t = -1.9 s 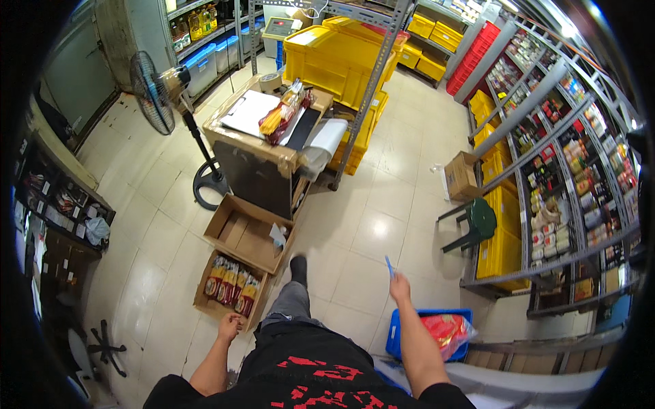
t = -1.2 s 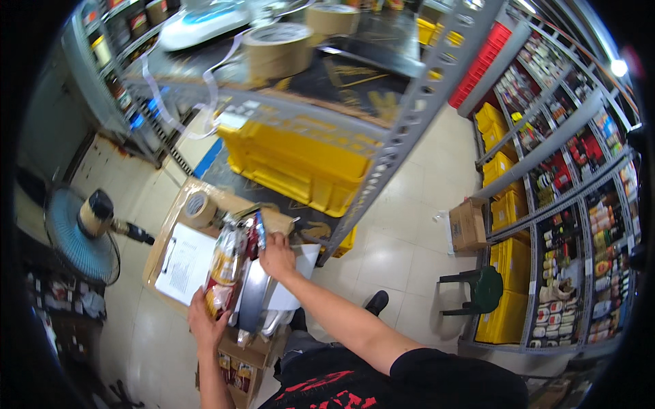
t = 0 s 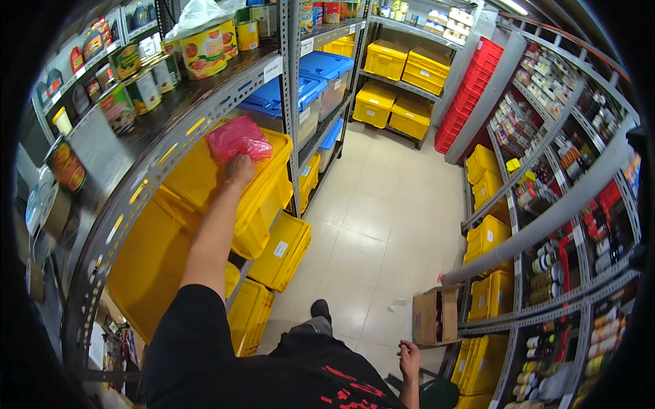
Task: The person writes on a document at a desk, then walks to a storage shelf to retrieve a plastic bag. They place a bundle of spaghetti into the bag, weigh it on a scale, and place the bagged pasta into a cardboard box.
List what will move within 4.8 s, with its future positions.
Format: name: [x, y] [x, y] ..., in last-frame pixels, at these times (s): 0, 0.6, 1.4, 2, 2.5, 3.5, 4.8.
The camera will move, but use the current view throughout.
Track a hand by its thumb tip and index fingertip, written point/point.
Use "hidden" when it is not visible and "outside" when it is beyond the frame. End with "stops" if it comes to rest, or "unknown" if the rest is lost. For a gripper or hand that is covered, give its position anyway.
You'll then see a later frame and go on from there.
pink plastic pack of bags: [238, 140] [238, 139] [249, 126] [241, 137] [244, 133] [247, 132] [249, 130]
left hand: [254, 160]/[248, 155] [238, 154]/[229, 142] [253, 166]/[250, 156] [249, 177]/[242, 169] [245, 171]/[243, 170] [248, 173]/[242, 171] [247, 178]/[237, 161]
right hand: [402, 344]/[400, 340] [390, 206]/[386, 207] [274, 157]/[258, 151] [252, 166]/[254, 163] [252, 161]/[256, 161] [252, 160]/[250, 160] [261, 167]/[253, 163]

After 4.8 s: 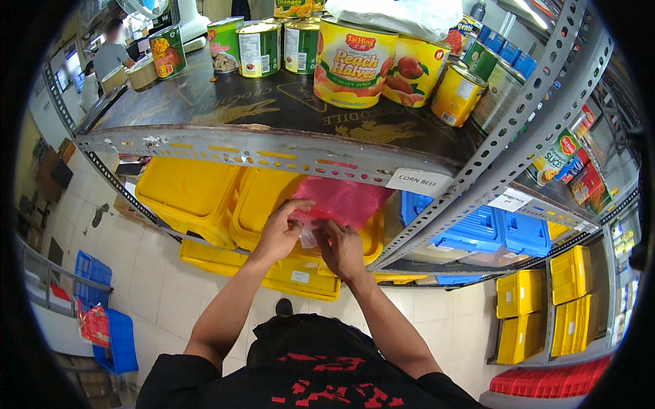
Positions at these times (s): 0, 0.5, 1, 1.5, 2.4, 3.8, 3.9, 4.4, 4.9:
pink plastic pack of bags: [340, 200] [338, 199] [339, 200] [337, 196] [339, 203] [360, 191] [360, 191] [360, 191] hidden
clear plastic bag: [308, 236] [309, 235] [327, 232] [341, 231] [335, 248] [186, 312] [167, 314] [141, 330] [97, 290]
left hand: [298, 226]/[311, 205] [308, 242]/[304, 212] [329, 237]/[328, 221] [341, 238]/[338, 221] [340, 246]/[340, 233] [180, 316]/[186, 317] [157, 317]/[164, 318] [124, 320]/[132, 318] [88, 286]/[90, 285]
right hand: [316, 237]/[316, 226] [322, 230]/[318, 221] [345, 225]/[343, 218] [349, 222]/[347, 218] [345, 255]/[337, 245] [174, 330]/[183, 330] [159, 330]/[170, 330] [134, 322]/[134, 318] [93, 283]/[96, 286]

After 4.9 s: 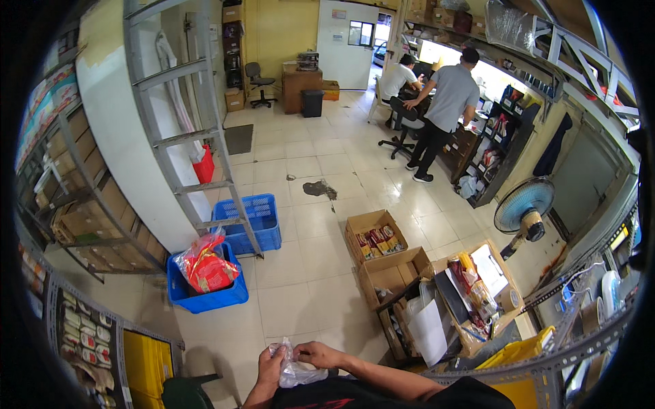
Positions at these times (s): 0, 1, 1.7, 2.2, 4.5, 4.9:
clear plastic bag: [295, 369] [357, 241] [410, 219] [420, 193] [430, 213] [423, 214]
left hand: [283, 347]/[287, 347] [338, 222]/[340, 226] [383, 190]/[385, 199] [401, 168]/[400, 174] [435, 206]/[435, 208] [433, 207]/[433, 210]
right hand: [297, 357]/[294, 355] [392, 240]/[387, 245] [454, 234]/[448, 239] [460, 219]/[455, 223] [443, 206]/[454, 204] [441, 206]/[452, 204]

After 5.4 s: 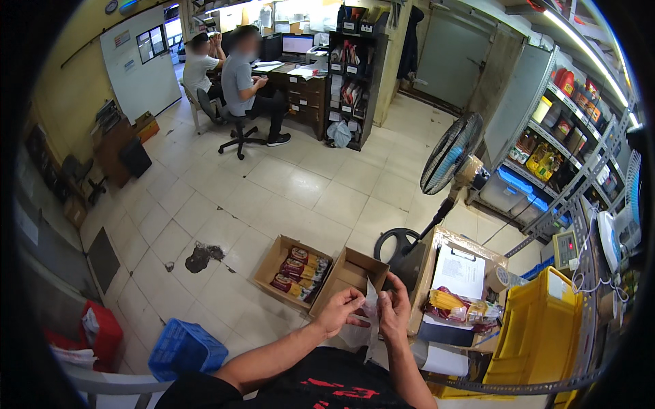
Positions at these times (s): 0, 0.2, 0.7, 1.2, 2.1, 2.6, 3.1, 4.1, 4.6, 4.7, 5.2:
clear plastic bag: [366, 317] [363, 318] [358, 304] [359, 300] [356, 306] [356, 308] [353, 307] [353, 312] [358, 325] [358, 325] [337, 321]
left hand: [362, 298]/[363, 301] [359, 299]/[362, 300] [356, 292]/[360, 291] [341, 283]/[351, 285] [346, 294]/[354, 295] [348, 296]/[355, 297] [356, 300]/[361, 301] [354, 301]/[354, 309] [346, 319]/[344, 315] [334, 309]/[333, 304] [316, 301]/[315, 299]
right hand: [380, 292]/[389, 273] [390, 290]/[395, 278] [368, 304]/[372, 301] [377, 297]/[375, 291] [359, 302]/[361, 295] [363, 304]/[363, 301] [364, 302]/[363, 297] [368, 306]/[367, 308] [387, 306]/[384, 308] [389, 307]/[386, 309] [368, 331]/[367, 324]

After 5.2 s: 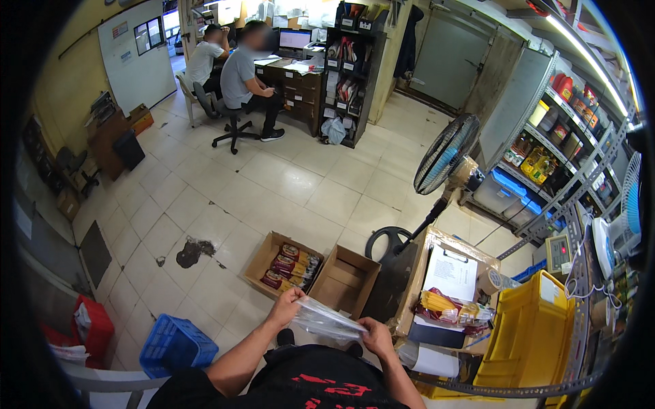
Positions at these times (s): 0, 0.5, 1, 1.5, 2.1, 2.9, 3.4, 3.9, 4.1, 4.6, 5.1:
clear plastic bag: [327, 320] [325, 320] [296, 316] [291, 322] [294, 321] [293, 325] [291, 326] [293, 323] stops
left hand: [306, 299]/[305, 298] [300, 314]/[299, 310] [281, 314]/[276, 314] [276, 320]/[272, 320] [281, 318]/[275, 318] [278, 322]/[275, 323] [276, 324]/[271, 326] [276, 320]/[274, 322] [274, 318]/[275, 320] stops
right hand: [359, 331]/[357, 323] [378, 318]/[379, 311] [425, 296]/[430, 282] [428, 311]/[436, 293] [429, 312]/[437, 293] [425, 309]/[435, 295] [425, 313]/[435, 297] [425, 314]/[435, 308] [427, 315]/[434, 306] [421, 317]/[427, 303] [425, 317]/[426, 301]

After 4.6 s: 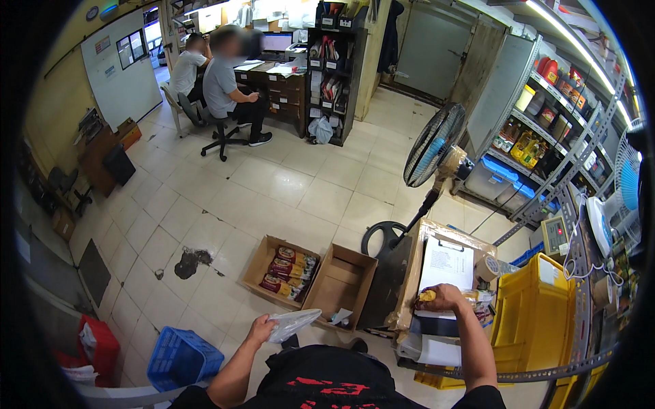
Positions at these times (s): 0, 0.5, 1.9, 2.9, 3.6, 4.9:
clear plastic bag: [293, 324] [295, 321] [381, 293] [352, 296] [207, 336] [130, 155]
bundle of spaghetti: [445, 299] [444, 298] [444, 299] [385, 273] [208, 304] [148, 157]
left hand: [276, 320]/[277, 323] [278, 318]/[278, 320] [426, 316]/[414, 314] [391, 314]/[376, 312] [242, 358]/[244, 357] [150, 127]/[161, 129]
right hand: [421, 309]/[426, 295] [425, 308]/[425, 292] [419, 307]/[425, 295] [375, 252]/[380, 249] [190, 310]/[189, 306] [142, 163]/[145, 166]

